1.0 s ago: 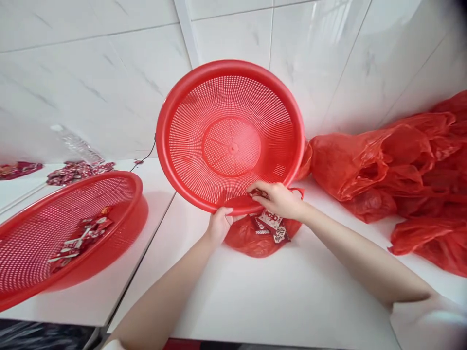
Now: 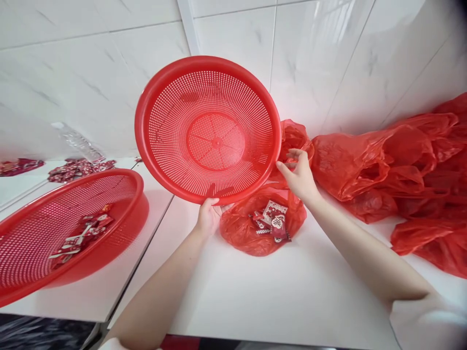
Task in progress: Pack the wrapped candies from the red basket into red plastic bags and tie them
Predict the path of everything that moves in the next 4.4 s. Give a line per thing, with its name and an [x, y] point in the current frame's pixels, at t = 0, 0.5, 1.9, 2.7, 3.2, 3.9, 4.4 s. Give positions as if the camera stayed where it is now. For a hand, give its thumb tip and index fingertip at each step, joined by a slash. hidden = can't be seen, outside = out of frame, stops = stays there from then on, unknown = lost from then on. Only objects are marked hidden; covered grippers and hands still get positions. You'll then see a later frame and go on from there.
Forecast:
red perforated basket with sticker: [209, 131] [234, 121] [15, 260] [39, 251] [36, 245] stops
red perforated basket: [71, 233] [71, 233] [205, 169] [197, 163] stops
red plastic bag: [261, 222] [261, 222] [261, 222] [261, 222] [256, 232] [253, 204] [246, 198]
left hand: [219, 198]/[224, 192] [189, 186]/[196, 178] [221, 199]/[222, 196] [222, 203]/[214, 202] [230, 210]/[229, 214] [201, 174]/[195, 185] [260, 199]/[257, 148]
right hand: [277, 163]/[287, 153] [288, 152]/[286, 153] [187, 233]/[186, 238] [118, 258]/[112, 251] [217, 228]/[202, 223] [313, 138]/[310, 127] [278, 173]/[277, 124]

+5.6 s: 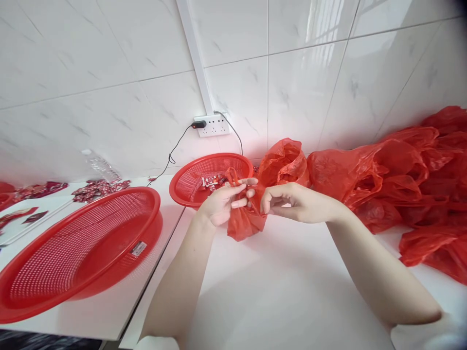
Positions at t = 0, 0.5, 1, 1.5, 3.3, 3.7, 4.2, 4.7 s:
red plastic bag: [246, 214] [260, 221] [264, 227] [272, 205] outside stops
red plastic bag: hidden hidden hidden hidden hidden [284, 158] [278, 160] [261, 178]
left hand: [246, 185]/[254, 185] [259, 189]/[266, 192] [257, 187]/[267, 169] [233, 181]/[240, 186] [257, 219]/[263, 209] [251, 208]/[257, 203] [247, 204]/[256, 201] [258, 185]/[258, 176]
right hand: [270, 212]/[269, 216] [263, 178]/[248, 176] [262, 183]/[257, 181] [284, 168]/[284, 162] unknown

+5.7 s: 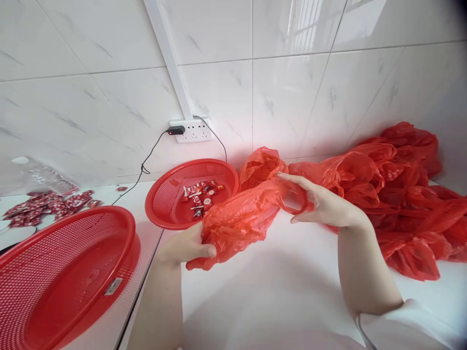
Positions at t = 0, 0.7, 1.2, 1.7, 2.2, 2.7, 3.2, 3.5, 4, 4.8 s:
red perforated basket: [191, 193] [191, 193] [191, 193] [191, 193] [191, 193] [191, 193] [190, 191] [187, 179] [236, 179] [231, 181]
red plastic bag: [241, 222] [271, 234] [258, 233] [246, 228] [245, 247] [246, 249] [255, 257] stops
left hand: [222, 244]/[223, 250] [257, 237]/[272, 234] [238, 256]/[236, 219] [232, 239]/[232, 231] [235, 263]/[231, 236] [201, 218]/[219, 229] [203, 229]/[204, 224] [207, 233]/[211, 230] [230, 243]/[233, 234] [227, 241]/[233, 233]
right hand: [291, 215]/[280, 176] [271, 205]/[269, 211] [295, 187]/[290, 182] [251, 228]/[245, 227] [265, 252]/[249, 241] [269, 255]/[252, 230] [258, 224]/[245, 215] [255, 218]/[246, 214] [231, 239]/[225, 216] [250, 193]/[244, 197]

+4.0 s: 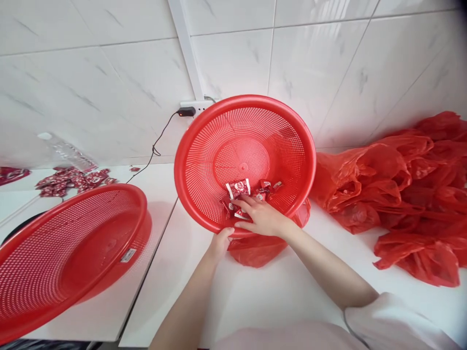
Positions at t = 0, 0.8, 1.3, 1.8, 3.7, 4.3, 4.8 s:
red perforated basket: [245, 165] [239, 166] [234, 165] [220, 163] [220, 162] [241, 163] [231, 161]
handful of wrapped candies: [252, 197] [258, 196] [283, 204] [280, 214] [278, 229] stops
handful of wrapped candies: hidden hidden hidden hidden [249, 192] [254, 196] [262, 190]
left hand: [236, 228]/[239, 219] [233, 226]/[239, 219] [231, 224]/[237, 218] [227, 221]/[233, 214] [230, 224]/[234, 219] [235, 229]/[240, 222] unknown
right hand: [237, 224]/[232, 201] [259, 180]/[253, 184] [273, 169]/[271, 196] [264, 184]/[275, 206] [252, 197]/[256, 191] [249, 202]/[248, 199] [251, 192]/[253, 194]

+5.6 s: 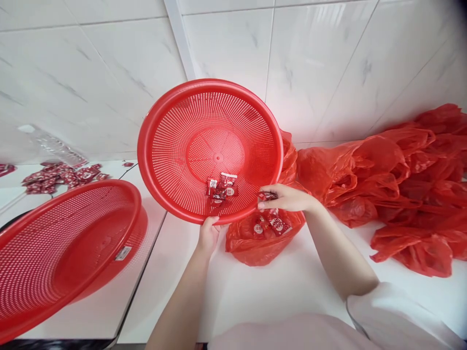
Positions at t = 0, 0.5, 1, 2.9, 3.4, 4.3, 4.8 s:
red perforated basket: [210, 153] [212, 152] [248, 161] hidden [236, 156] [220, 150] [235, 154]
handful of wrapped candies: [267, 197] [268, 225] hidden hidden hidden hidden hidden
few dark red wrapped candies: hidden hidden [235, 202] [233, 201] [251, 199] [268, 223] hidden
red and white candy packet: [228, 182] [229, 182] hidden hidden [235, 190] [224, 187] [231, 203]
left hand: [220, 215]/[224, 206] [222, 216]/[226, 205] [237, 224]/[237, 215] unknown
right hand: [260, 207]/[262, 207] [265, 207]/[264, 205] [234, 220]/[232, 196] [236, 228]/[227, 202] [252, 203]/[248, 203] [264, 206]/[264, 208] [233, 218]/[229, 195]

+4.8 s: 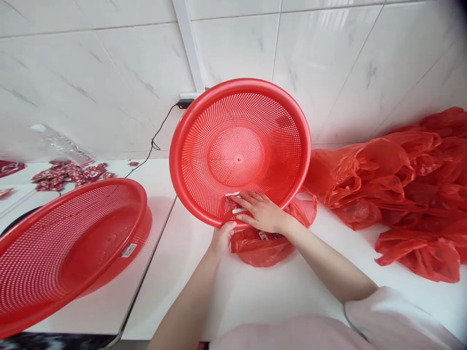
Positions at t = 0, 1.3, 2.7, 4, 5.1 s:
red perforated basket with sticker: [73, 250] [73, 250] [73, 250] hidden [207, 175]
red perforated basket: [240, 155] [219, 152] [263, 120] [22, 313] [26, 266]
red and white candy packet: [236, 202] [258, 196] [272, 226] [272, 226] hidden
left hand: [237, 221]/[237, 208] [224, 215]/[226, 207] [163, 213]/[148, 208] unknown
right hand: [238, 218]/[233, 194] [270, 195]/[260, 192] [298, 159]/[288, 164] [166, 279]/[164, 277] [247, 249]/[231, 247]

